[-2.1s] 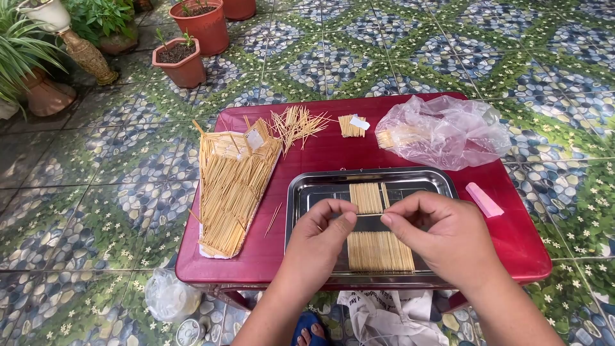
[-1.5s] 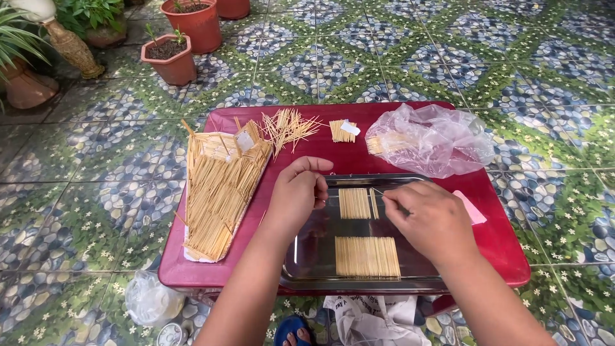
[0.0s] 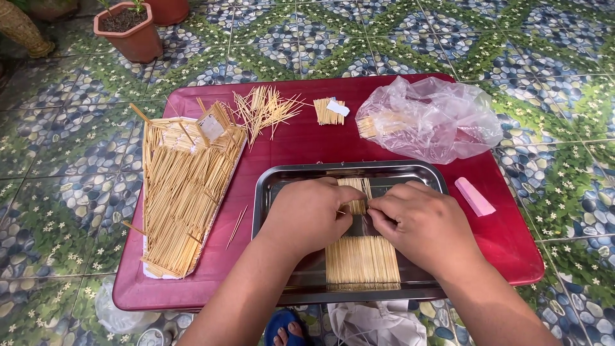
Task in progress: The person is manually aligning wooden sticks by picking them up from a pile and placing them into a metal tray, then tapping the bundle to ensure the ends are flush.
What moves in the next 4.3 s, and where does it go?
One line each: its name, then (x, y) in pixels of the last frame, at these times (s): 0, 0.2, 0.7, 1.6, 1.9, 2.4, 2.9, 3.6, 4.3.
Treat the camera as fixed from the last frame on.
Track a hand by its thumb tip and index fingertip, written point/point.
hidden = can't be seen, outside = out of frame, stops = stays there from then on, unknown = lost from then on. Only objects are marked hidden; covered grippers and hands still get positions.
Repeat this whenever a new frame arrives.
left hand: (346, 211)/(356, 201) (345, 216)/(347, 212) (346, 207)/(355, 184) (348, 208)/(359, 184) (348, 208)/(360, 183) (348, 207)/(361, 181) (350, 211)/(358, 194) (354, 212)/(359, 194) (362, 207)/(358, 185)
right hand: (375, 206)/(374, 210) (375, 206)/(375, 210) (373, 208)/(374, 212) (370, 211)/(375, 216) (369, 212)/(378, 219) (371, 212)/(375, 216) (376, 215)/(377, 220) (377, 214)/(376, 219) (382, 218)/(374, 211)

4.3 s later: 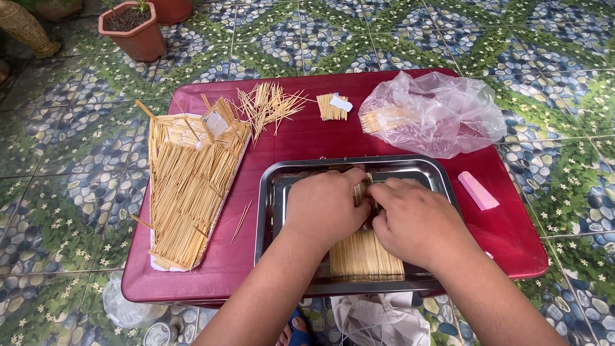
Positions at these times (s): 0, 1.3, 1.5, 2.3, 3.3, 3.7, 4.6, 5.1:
right hand: (386, 213)/(377, 206) (384, 211)/(373, 185) (383, 213)/(374, 191) (384, 215)/(376, 195) (382, 211)/(372, 190) (381, 210)/(373, 186) (384, 215)/(372, 194) (383, 215)/(374, 196)

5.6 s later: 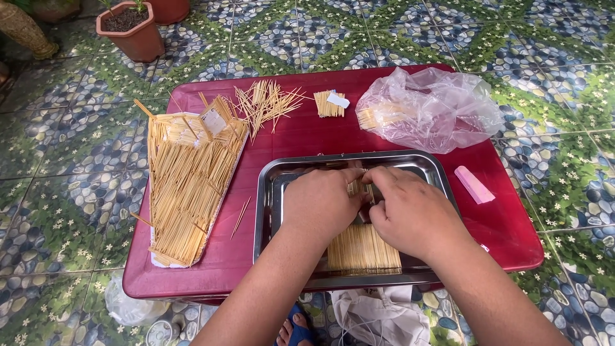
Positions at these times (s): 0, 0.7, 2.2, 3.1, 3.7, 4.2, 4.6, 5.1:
single thin wooden toothpick: hidden hidden (383, 179) (346, 214) (355, 215) (351, 217) (349, 219) (349, 222)
left hand: (362, 197)/(361, 174) (326, 169)/(328, 162) (291, 230)/(296, 211) (357, 222)/(357, 225) (355, 210)/(352, 215) (361, 218)/(361, 221) (357, 218)/(356, 222) (357, 219)/(356, 224)
right hand: (382, 207)/(371, 183) (455, 171)/(477, 158) (395, 190)/(391, 181) (370, 208)/(371, 211) (375, 212)/(368, 182) (356, 245)/(352, 187) stops

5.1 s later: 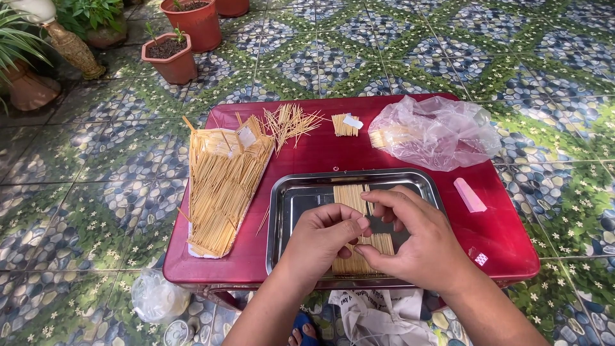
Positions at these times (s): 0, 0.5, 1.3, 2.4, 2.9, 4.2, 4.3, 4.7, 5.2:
single thin wooden toothpick: (359, 223) (359, 223) (358, 224) (361, 223) (361, 199) (361, 190) (360, 190) (359, 191) (359, 201)
left hand: (366, 221)/(366, 226) (365, 220)/(366, 226) (361, 220)/(366, 227) (362, 220)/(363, 226) (361, 197)/(361, 202) (349, 194)/(353, 185) (350, 195)/(353, 184) (352, 196)/(356, 182) (354, 198)/(361, 183)
right hand: (364, 248)/(363, 196) (364, 248)/(363, 198) (362, 249)/(363, 197) (364, 249)/(367, 198) (369, 216)/(373, 209) (382, 193)/(379, 200) (381, 193)/(380, 199) (377, 192)/(378, 199) (373, 205)/(380, 214)

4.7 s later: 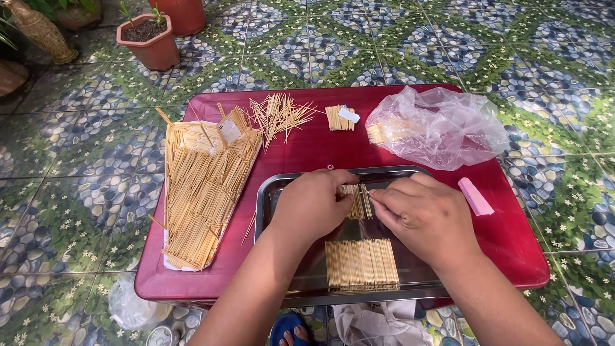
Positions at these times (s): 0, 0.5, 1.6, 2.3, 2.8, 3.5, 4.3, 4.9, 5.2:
left hand: (348, 198)/(352, 182) (350, 200)/(358, 183) (353, 203)/(359, 188) (352, 203)/(359, 188) (354, 201)/(359, 189) (355, 202)/(360, 189) (359, 217)/(360, 188) stops
right hand: (377, 194)/(378, 202) (371, 208)/(379, 218) (368, 216)/(376, 224) (376, 224)/(369, 220) (380, 223)/(367, 219) (380, 226)/(367, 217) (383, 226)/(376, 225) stops

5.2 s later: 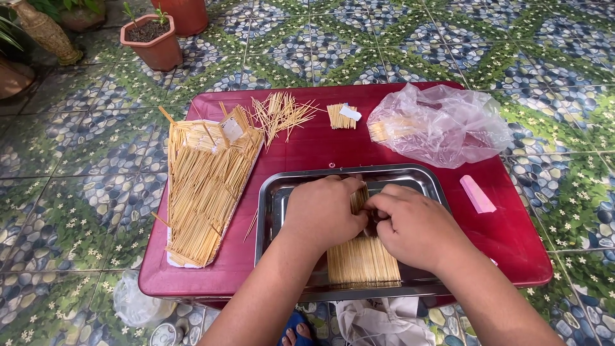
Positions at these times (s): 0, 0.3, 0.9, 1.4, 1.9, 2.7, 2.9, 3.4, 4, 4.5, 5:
right hand: (388, 223)/(380, 222) (385, 217)/(375, 205) (381, 219)/(371, 202) (380, 220)/(371, 201) (380, 224)/(373, 207) (379, 225)/(373, 207) (379, 222)/(370, 201) (376, 220)/(369, 197) (376, 219)/(371, 198) (378, 227)/(371, 206) (377, 224)/(370, 201)

